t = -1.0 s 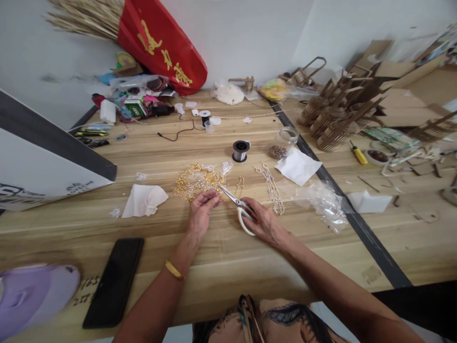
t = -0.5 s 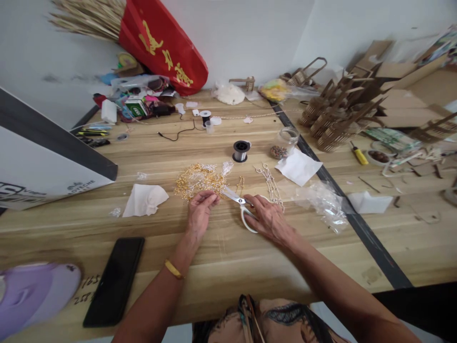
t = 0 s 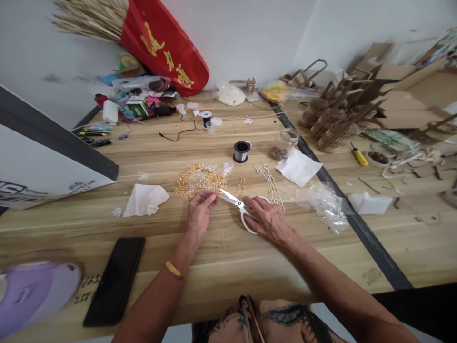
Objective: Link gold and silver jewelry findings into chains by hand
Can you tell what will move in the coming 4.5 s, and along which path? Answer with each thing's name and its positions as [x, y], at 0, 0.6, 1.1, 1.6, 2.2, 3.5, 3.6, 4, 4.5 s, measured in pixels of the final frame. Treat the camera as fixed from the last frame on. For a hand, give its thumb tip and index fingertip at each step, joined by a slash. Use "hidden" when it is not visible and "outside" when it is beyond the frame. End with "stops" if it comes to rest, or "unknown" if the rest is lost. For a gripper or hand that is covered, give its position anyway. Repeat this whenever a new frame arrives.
white-handled scissors: [243, 207] [241, 207] [240, 207] [240, 207] [240, 207] [241, 208] [240, 210] [247, 234] [240, 245]
right hand: [246, 215]/[242, 202] [243, 215]/[239, 202] [243, 215]/[239, 202] [243, 214]/[238, 202] [243, 215]/[238, 203] [243, 215]/[237, 203] [243, 217]/[237, 205] [255, 239]/[249, 236] [247, 248]/[245, 242]

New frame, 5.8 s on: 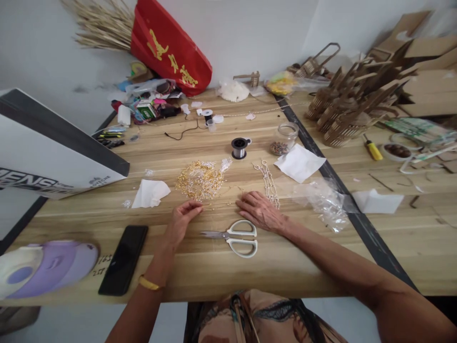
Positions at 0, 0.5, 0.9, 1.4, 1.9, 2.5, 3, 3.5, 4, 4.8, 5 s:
white-handled scissors: [233, 236] [231, 238] [238, 255] stops
thin gold chain: [226, 203] [226, 205] [227, 205] [222, 206] [219, 208] [219, 210] [233, 202] [236, 198] stops
left hand: [203, 209]/[202, 205] [200, 220]/[202, 218] [197, 220]/[200, 219] [196, 222]/[198, 222] [194, 225]/[195, 226] [189, 234]/[189, 234] [234, 224]/[233, 206] [238, 222]/[237, 201] [237, 224]/[238, 204] stops
right hand: [241, 213]/[237, 206] [237, 246]/[234, 234] [246, 259]/[243, 247] [236, 218]/[231, 195] [241, 218]/[234, 198] [248, 197]/[244, 195] [239, 195]/[240, 193] [240, 191]/[241, 192] [241, 191]/[241, 192] [252, 186]/[251, 187] [251, 186]/[251, 187]

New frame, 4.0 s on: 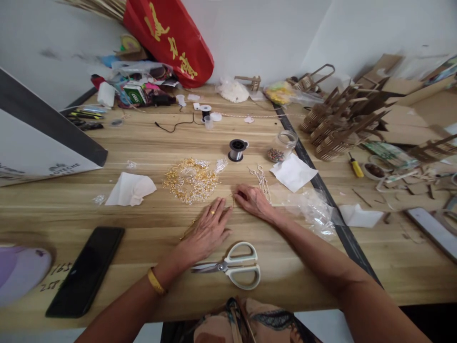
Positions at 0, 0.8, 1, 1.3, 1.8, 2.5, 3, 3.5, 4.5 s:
thin gold chain: [232, 204] [232, 204] [232, 204] [231, 207] [228, 208] [219, 213] [217, 215] [213, 214] [212, 217]
left hand: [230, 231]/[233, 210] [230, 231]/[234, 211] [230, 232]/[234, 211] [230, 233]/[233, 211] [227, 222]/[231, 211] [207, 202]/[210, 198] [203, 207]/[205, 205] [195, 220]/[192, 222] [188, 227]/[187, 230]
right hand: [237, 196]/[236, 196] [247, 191]/[246, 193] [248, 191]/[247, 193] [231, 201]/[231, 199] [229, 199]/[230, 200] [237, 190]/[237, 192] [242, 184]/[243, 186] [233, 201]/[230, 199] [233, 201]/[229, 201]

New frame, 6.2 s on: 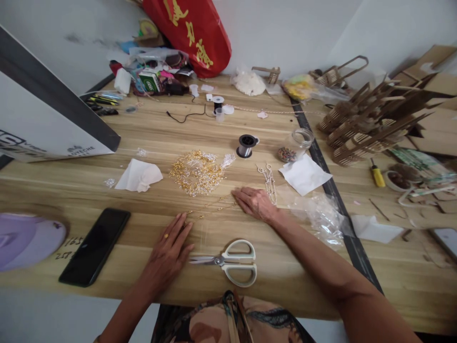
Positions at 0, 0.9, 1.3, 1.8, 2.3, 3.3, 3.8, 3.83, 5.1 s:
thin gold chain: [216, 209] [216, 209] [228, 203] [227, 203] [228, 202] [218, 210] stops
left hand: [190, 244]/[193, 223] [212, 207]/[216, 201] [229, 192]/[228, 194] [228, 187]/[228, 189] [228, 192]/[230, 193] [188, 234]/[192, 220] [185, 229]/[184, 230] stops

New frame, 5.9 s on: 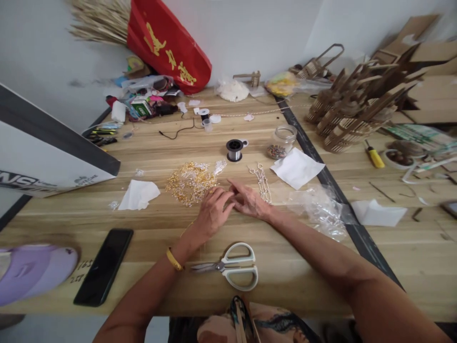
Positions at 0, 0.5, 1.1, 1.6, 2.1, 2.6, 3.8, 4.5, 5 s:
thin gold chain: hidden hidden [224, 202] [224, 199] [224, 201] [224, 202] [223, 202] [212, 214] [212, 215]
left hand: [233, 203]/[235, 197] [229, 203]/[234, 203] [224, 200]/[224, 203] [222, 200]/[224, 201] [220, 200]/[223, 202] [221, 203]/[223, 206] [220, 202]/[223, 204] [207, 195]/[214, 189] [205, 192]/[210, 183]
right hand: [232, 201]/[227, 180] [235, 200]/[225, 183] [229, 201]/[226, 202] stops

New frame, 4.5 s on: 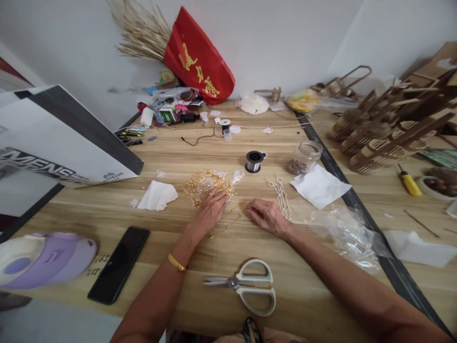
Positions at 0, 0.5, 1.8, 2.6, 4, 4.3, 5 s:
left hand: [225, 204]/[233, 198] [224, 200]/[229, 192] [222, 204]/[226, 200] [218, 194]/[222, 192] [224, 188]/[222, 193] [225, 188]/[223, 193] [243, 208]/[240, 208]

